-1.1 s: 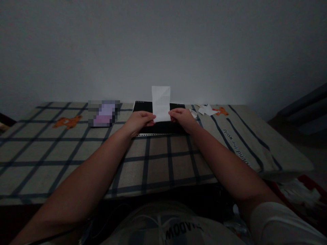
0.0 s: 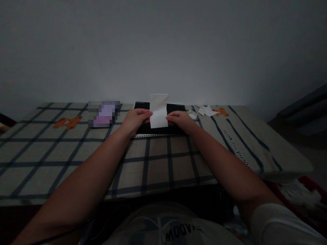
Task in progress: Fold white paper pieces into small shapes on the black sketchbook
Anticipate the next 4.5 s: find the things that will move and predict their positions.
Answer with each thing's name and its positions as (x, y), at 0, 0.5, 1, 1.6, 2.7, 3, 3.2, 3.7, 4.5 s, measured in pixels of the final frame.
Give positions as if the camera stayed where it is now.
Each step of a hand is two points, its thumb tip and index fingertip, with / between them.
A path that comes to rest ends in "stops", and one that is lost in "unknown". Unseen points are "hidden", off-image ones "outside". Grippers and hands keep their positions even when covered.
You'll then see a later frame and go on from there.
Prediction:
white paper sheet: (159, 111) (160, 118) (162, 122) (161, 123) (161, 125) (162, 125) (163, 123) (162, 122) (160, 116)
left hand: (153, 114)/(151, 113) (155, 115)/(153, 116) (156, 116)/(154, 116) (155, 114)/(153, 114) (152, 110)/(151, 111) (152, 112)/(151, 112) (155, 116)/(154, 116) (158, 118)/(154, 117) (156, 116)/(153, 116)

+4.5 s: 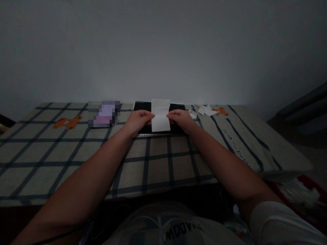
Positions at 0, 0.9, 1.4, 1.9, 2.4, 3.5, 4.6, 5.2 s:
white paper sheet: (160, 116) (161, 109) (163, 105) (164, 105) (158, 125) (164, 116) (159, 115) (162, 116)
left hand: (156, 115)/(153, 116) (158, 117)/(154, 118) (157, 119)/(156, 118) (152, 116)/(152, 108) (146, 118)/(151, 114) (162, 125)/(162, 127) (151, 121)/(156, 119) (156, 120)/(156, 108)
right hand: (166, 116)/(167, 116) (167, 115)/(167, 116) (168, 114)/(169, 115) (170, 112)/(172, 115) (165, 128)/(161, 117) (174, 112)/(172, 108) (170, 126)/(163, 120) (171, 118)/(166, 104)

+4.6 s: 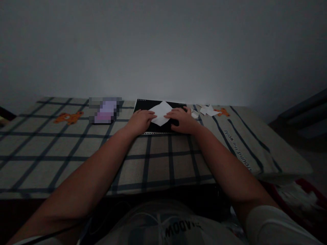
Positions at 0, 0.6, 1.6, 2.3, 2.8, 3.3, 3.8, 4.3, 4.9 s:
left hand: (153, 119)/(157, 118) (157, 119)/(157, 107) (159, 122)/(161, 118) (160, 123)/(158, 115) (156, 120)/(158, 114) (160, 121)/(158, 114) (164, 127)/(158, 114) (164, 127)/(158, 114) (159, 122)/(156, 115)
right hand: (171, 125)/(164, 118) (173, 117)/(168, 102) (164, 124)/(164, 125) (165, 125)/(163, 126) (162, 122)/(160, 123) (163, 124)/(162, 124) (167, 128)/(166, 131) (168, 127)/(166, 128) (163, 127)/(161, 126)

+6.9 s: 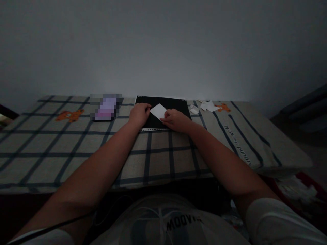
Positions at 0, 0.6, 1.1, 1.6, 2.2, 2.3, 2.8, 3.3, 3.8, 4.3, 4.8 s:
white paper sheet: (159, 112) (159, 112) (162, 115) (163, 115) (165, 115) (165, 116) (166, 116) (164, 114) (164, 114) (164, 114) (166, 110)
left hand: (149, 109)/(151, 107) (148, 110)/(151, 107) (152, 111)/(155, 109) (157, 115)/(158, 115) (159, 116)/(161, 111) (163, 122)/(165, 115) (165, 131)/(165, 118) (165, 129)/(164, 117) (164, 128)/(164, 117) (162, 122)/(164, 118) (160, 113)/(160, 114)
right hand: (163, 123)/(162, 122) (163, 123)/(162, 122) (164, 123)/(161, 122) (164, 127)/(167, 131) (170, 121)/(166, 116) (170, 121)/(167, 117) (173, 119)/(166, 114) (171, 118)/(167, 113) (171, 129)/(166, 112) (171, 123)/(169, 119) (169, 112)/(167, 107)

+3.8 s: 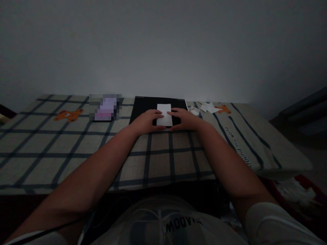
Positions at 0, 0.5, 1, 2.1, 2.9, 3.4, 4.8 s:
left hand: (164, 129)/(164, 117) (163, 123)/(165, 119) (160, 114)/(161, 115) (153, 114)/(155, 104) (152, 116)/(157, 110) (159, 125)/(162, 123) (164, 131)/(166, 119)
right hand: (171, 130)/(166, 113) (171, 124)/(169, 120) (169, 113)/(168, 107) unknown

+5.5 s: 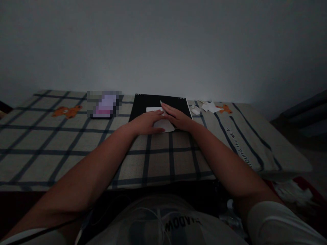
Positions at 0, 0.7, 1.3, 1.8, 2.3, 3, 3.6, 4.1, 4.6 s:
left hand: (163, 131)/(167, 117) (165, 130)/(167, 115) (166, 130)/(167, 116) (165, 130)/(168, 117) (166, 130)/(168, 118) (163, 128)/(162, 113) (160, 123)/(161, 111) stops
right hand: (164, 116)/(158, 106) (172, 112)/(173, 116) (170, 112)/(171, 114) (173, 116)/(178, 120) (169, 111)/(171, 116) (166, 116)/(161, 108) (165, 118)/(161, 111) stops

